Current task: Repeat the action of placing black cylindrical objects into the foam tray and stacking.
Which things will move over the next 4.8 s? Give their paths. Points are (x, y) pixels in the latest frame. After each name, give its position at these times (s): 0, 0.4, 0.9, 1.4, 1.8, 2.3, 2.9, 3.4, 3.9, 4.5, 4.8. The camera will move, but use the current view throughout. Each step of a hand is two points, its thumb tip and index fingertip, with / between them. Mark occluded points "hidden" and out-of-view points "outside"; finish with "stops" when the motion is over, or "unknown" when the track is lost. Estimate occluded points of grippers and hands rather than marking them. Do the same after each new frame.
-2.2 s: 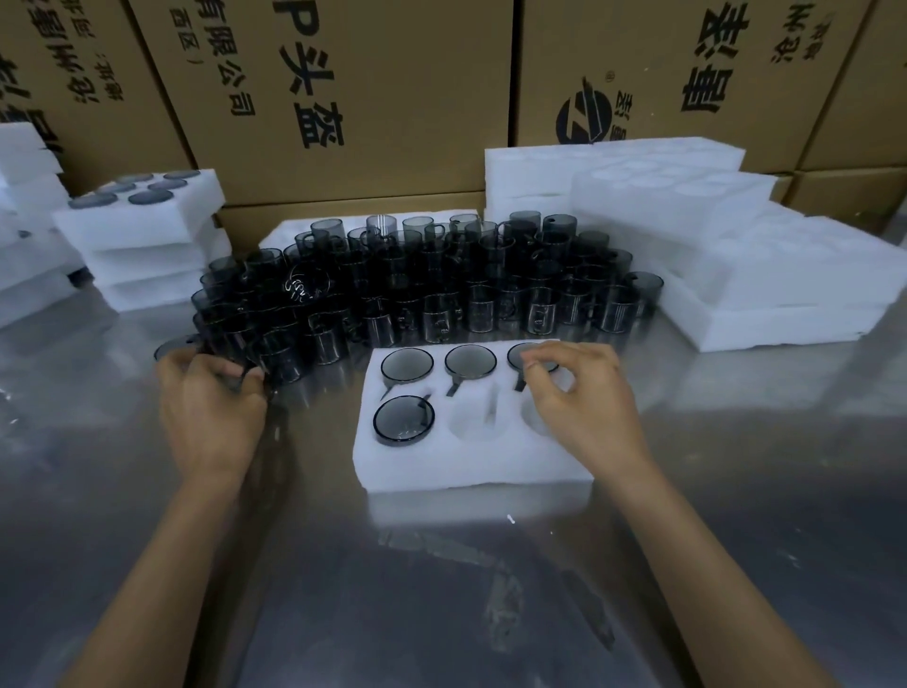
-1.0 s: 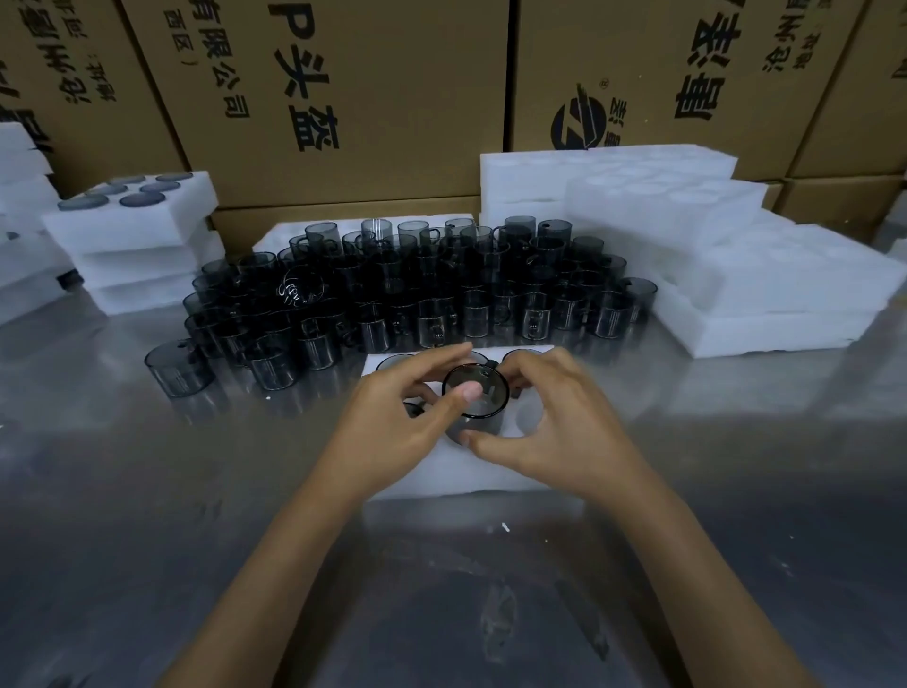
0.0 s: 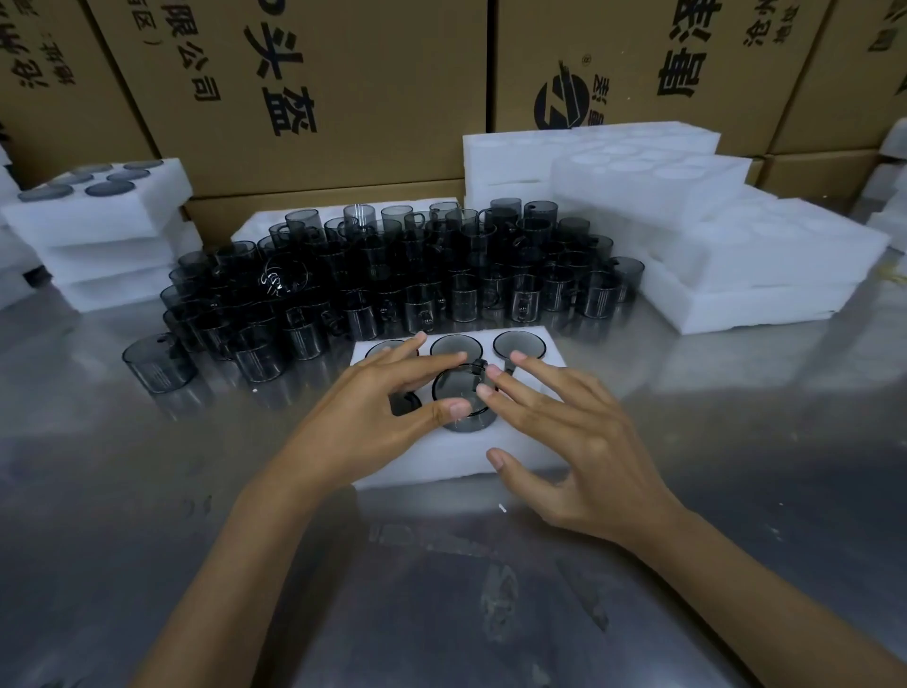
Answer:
smoky black glass mug: (558, 292) (558, 292) (558, 292) (558, 292) (558, 292) (545, 263) (549, 300) (544, 373) (543, 387) (541, 399) (538, 397)
left hand: (469, 412)/(477, 350) (469, 419)/(478, 367) (472, 423)/(480, 380) (479, 337)/(475, 358) (481, 352)/(487, 323) (478, 341)/(476, 292) (556, 343)/(541, 264) (538, 406)/(550, 337) (552, 417)/(550, 335) (531, 410)/(545, 353) (528, 396)/(543, 358)
right hand: (493, 443)/(486, 385) (494, 448)/(487, 400) (486, 428)/(487, 402) (585, 327)/(549, 324) (550, 307)/(536, 285) (540, 284)/(547, 277) (582, 289)/(567, 289) (565, 313)/(572, 313) (567, 372)/(556, 348) (564, 434)/(546, 405) (561, 419)/(549, 404)

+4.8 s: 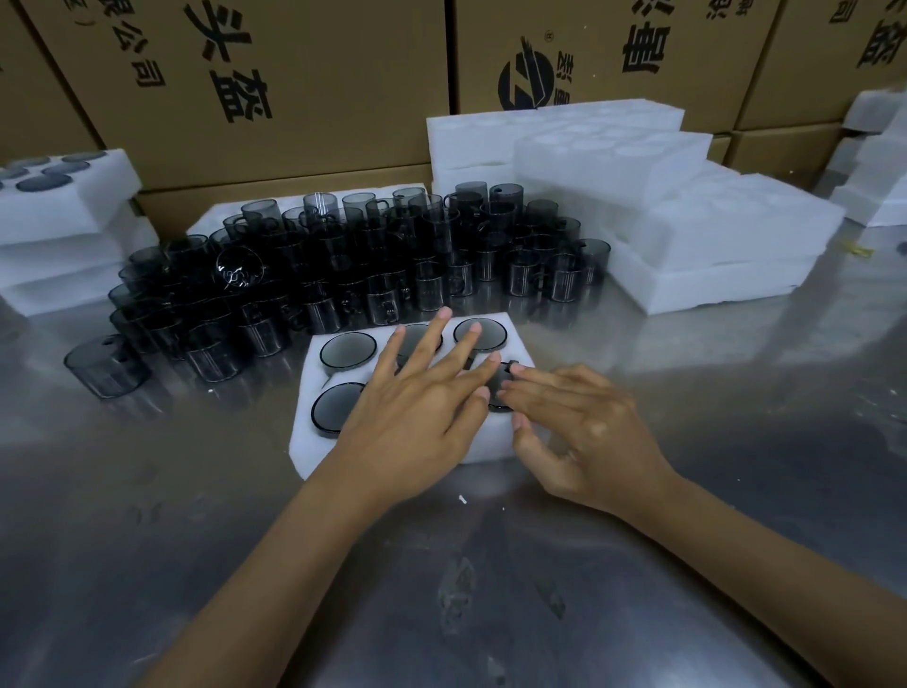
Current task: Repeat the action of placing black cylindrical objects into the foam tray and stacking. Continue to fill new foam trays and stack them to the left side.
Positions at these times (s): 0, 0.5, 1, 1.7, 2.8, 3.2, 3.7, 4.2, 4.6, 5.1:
white foam tray: (418, 397) (418, 397) (421, 352) (90, 89) outside stops
white foam tray: (614, 163) (614, 163) (614, 163) (614, 163) (614, 163) (614, 163) (614, 163) (541, 129) (474, 361) (461, 402)
smoky black glass mug: (426, 397) (426, 397) (421, 385) (120, 55) (23, 103) (9, 95) hidden hidden hidden hidden
smoky black glass mug: (496, 386) (499, 385) (504, 380) (148, 23) (36, 95) (21, 86) hidden hidden hidden hidden
smoky black glass mug: (347, 350) (344, 331) (339, 306) (2, 86) outside outside hidden hidden hidden hidden
smoky black glass mug: (417, 342) (417, 342) (421, 301) (40, 45) outside outside hidden hidden hidden hidden
smoky black glass mug: (480, 335) (480, 335) (497, 296) (76, 13) outside outside hidden hidden hidden hidden
smoky black glass mug: (342, 409) (337, 401) (332, 393) (88, 96) (8, 115) outside hidden hidden hidden hidden
left hand: (482, 385)/(500, 345) (399, 348)/(405, 288) (341, 324)/(343, 288) (49, 85)/(34, 133) (110, 195)/(46, 175) (317, 224)/(266, 169) (471, 330)/(474, 294) (428, 297)/(426, 260) (329, 327)/(341, 297) (370, 358)/(362, 316)
right hand: (518, 407)/(507, 392) (544, 380)/(538, 339) (524, 364)/(502, 347) (499, 292)/(469, 316) (476, 290)/(451, 317) (485, 297)/(462, 317) (608, 191)/(635, 128) (610, 200)/(615, 174) (568, 402)/(561, 381) (421, 290)/(412, 272)

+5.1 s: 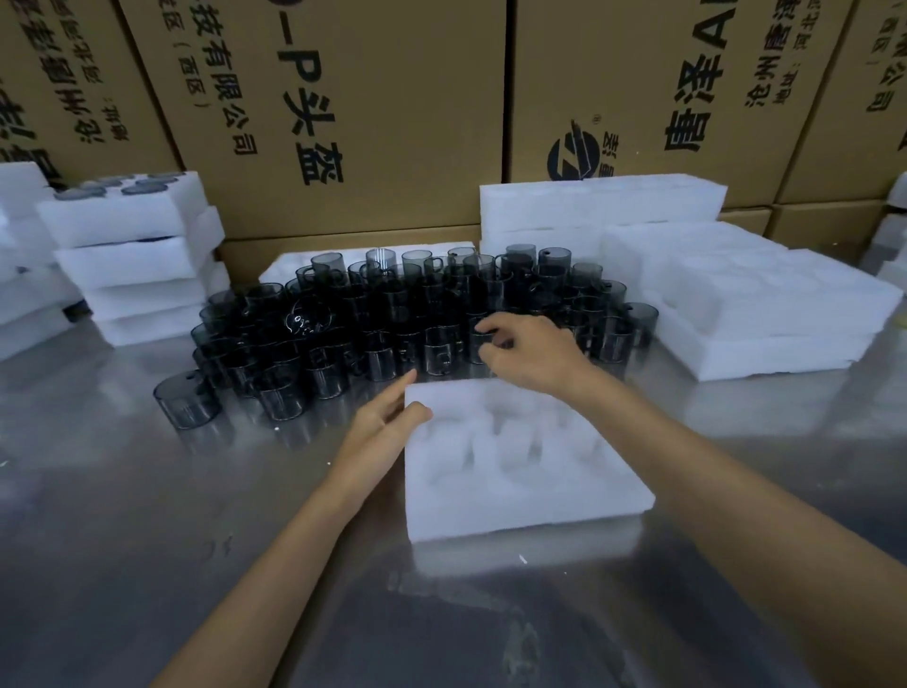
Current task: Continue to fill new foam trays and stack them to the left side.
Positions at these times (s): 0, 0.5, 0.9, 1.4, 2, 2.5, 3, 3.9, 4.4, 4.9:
white foam tray: (517, 457) (511, 454) (511, 454) (511, 454) (511, 454) (511, 454) (495, 464) (505, 463) stops
smoky black glass mug: (485, 345) (459, 345) (460, 355) (455, 377) (433, 399) (430, 411) stops
smoky black glass mug: hidden hidden hidden hidden (474, 340) (474, 340) (474, 340) (478, 312) (497, 347) (495, 389)
left hand: (431, 408)/(424, 367) (415, 406)/(407, 363) (423, 384)/(434, 336) (443, 406)/(437, 350) (427, 402)/(424, 363) (418, 406)/(424, 382) (409, 408)/(418, 381) (400, 380)/(400, 349) (490, 381)/(479, 318) (478, 417)/(486, 350)
right hand: (481, 347)/(472, 328) (446, 356)/(446, 348) (439, 384)/(467, 326) (462, 394)/(461, 345) (449, 407)/(448, 358) (470, 416)/(445, 383) (470, 390)/(449, 380) (487, 336)/(491, 332) (515, 360)/(530, 304) (516, 382)/(507, 361)

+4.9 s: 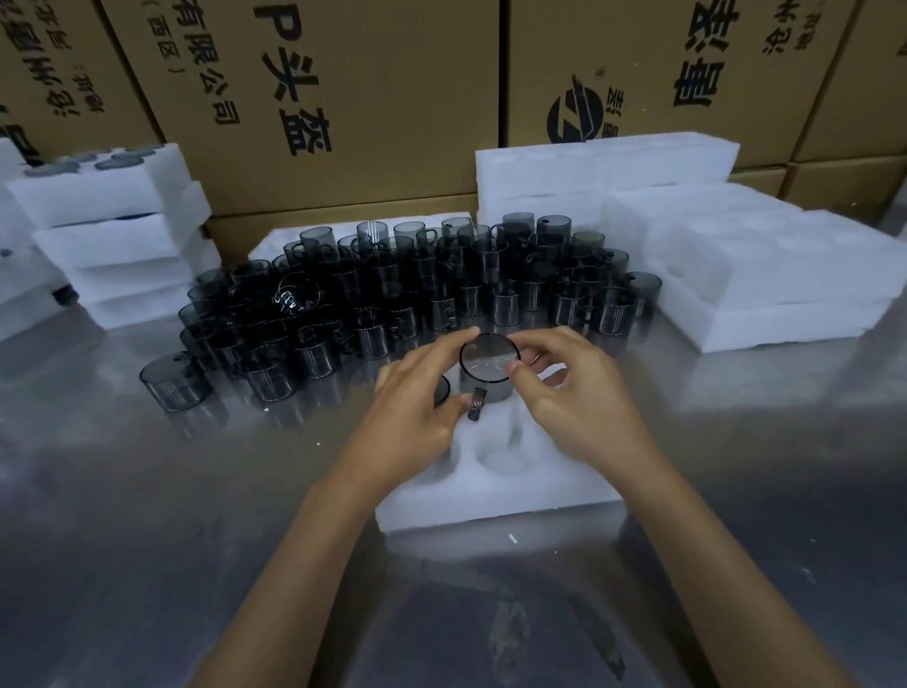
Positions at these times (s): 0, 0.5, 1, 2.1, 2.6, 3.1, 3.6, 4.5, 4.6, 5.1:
smoky black glass mug: (615, 312) (615, 312) (615, 312) (626, 332) (598, 319) (567, 348) (561, 367) (555, 379) stops
left hand: (471, 395)/(478, 325) (476, 387)/(485, 341) (471, 395)/(478, 348) (468, 392)/(483, 347) (519, 346)/(537, 279) (541, 376)/(538, 310) (516, 378)/(546, 329) (542, 384)/(535, 353) (540, 380)/(535, 352) (525, 366)/(533, 348)
right hand: (510, 359)/(501, 337) (511, 368)/(502, 342) (503, 379)/(499, 358) (606, 342)/(639, 335) (582, 361)/(643, 266) (554, 383)/(576, 316) (549, 393)/(565, 339) (570, 381)/(561, 354) (572, 380)/(565, 357) (580, 350)/(593, 326)

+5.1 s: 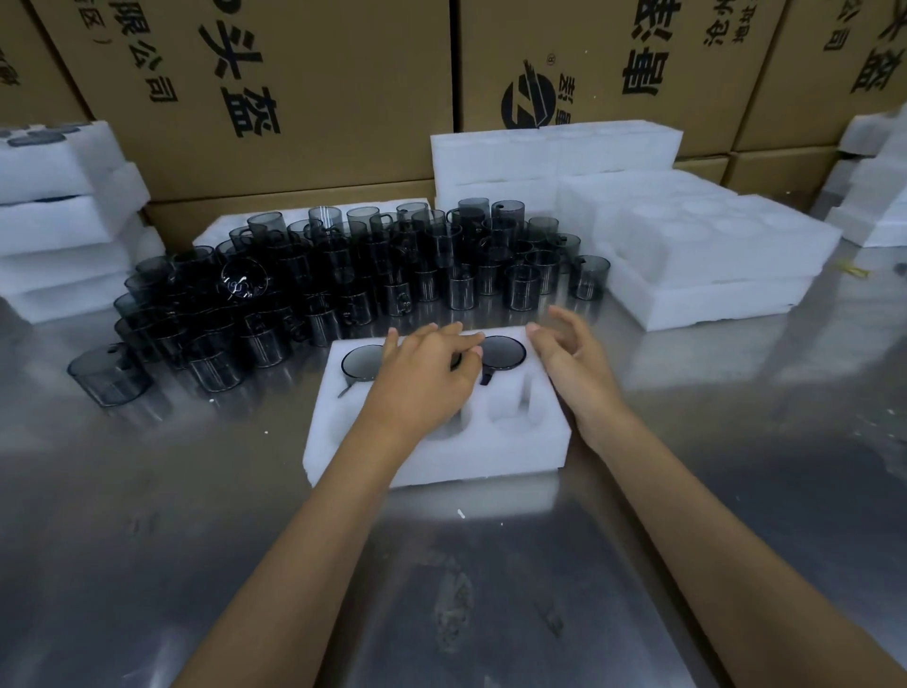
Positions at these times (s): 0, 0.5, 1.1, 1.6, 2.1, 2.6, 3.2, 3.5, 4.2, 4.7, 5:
smoky black glass mug: (522, 288) (531, 297) (545, 286) (511, 329) (519, 377) (520, 401) (516, 406) (519, 406) (494, 394) stops
smoky black glass mug: hidden hidden hidden hidden hidden hidden hidden (536, 238) (510, 241) (481, 249) (458, 304)
left hand: (473, 346)/(482, 329) (471, 344)/(481, 327) (456, 325)/(468, 281) (497, 353)/(485, 270) (491, 366)/(505, 347) (496, 370)/(506, 368) (497, 386)/(481, 315) (495, 385)/(488, 332) (476, 371)/(475, 340) (395, 328)/(407, 279) (435, 334)/(424, 257)
right hand: (527, 329)/(540, 306) (524, 314)/(533, 296) (534, 310)/(575, 266) (488, 358)/(513, 280) (472, 403)/(507, 330) (527, 369)/(537, 323) (532, 398)/(533, 357) (534, 397)/(524, 359) (513, 254)/(508, 226) (462, 270)/(485, 240) (431, 318)/(467, 273)

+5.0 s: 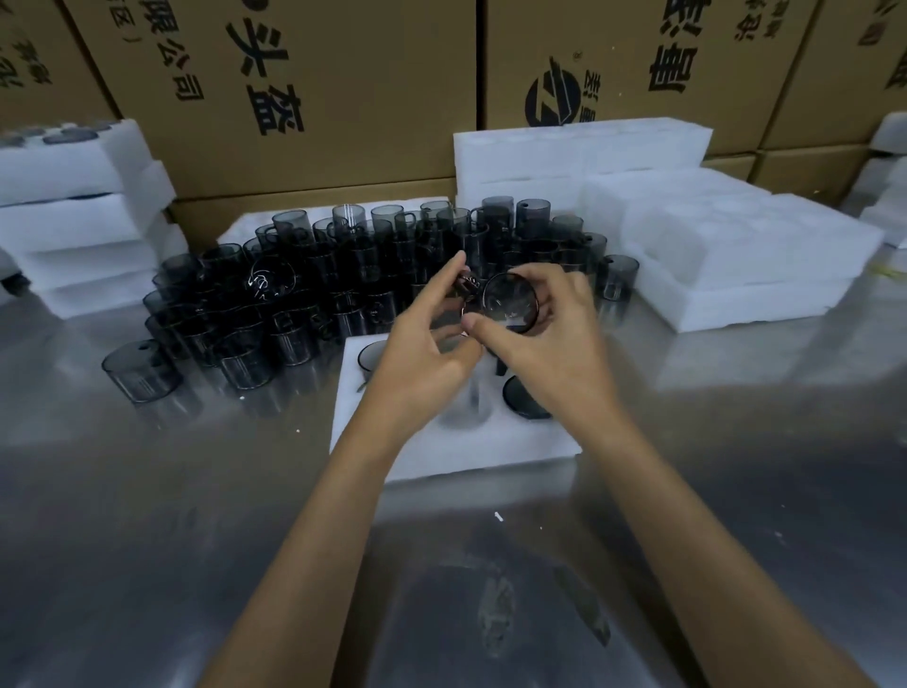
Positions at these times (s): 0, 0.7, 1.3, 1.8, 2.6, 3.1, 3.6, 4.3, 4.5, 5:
smoky black glass mug: (502, 304) (470, 376) (462, 394) (461, 403) stops
smoky black glass mug: (295, 338) (295, 338) (295, 338) (295, 338) (295, 338) (303, 327) (391, 347) (376, 402) stops
left hand: (474, 334)/(463, 256) (472, 414)/(468, 354) (463, 398)/(477, 358) (450, 388)/(404, 311) (297, 368)/(285, 327) (332, 332)/(317, 320) (401, 389)/(399, 298) (364, 381)/(378, 344) (360, 374)/(369, 340) (369, 374)/(372, 338)
right hand: (470, 318)/(507, 272) (502, 331)/(502, 361) (485, 363)/(491, 345) (477, 395)/(522, 306) (535, 338)/(550, 316) (537, 332)/(550, 312) (404, 385)/(406, 300) (389, 430)/(390, 355) (393, 432)/(392, 362) (393, 408)/(392, 368)

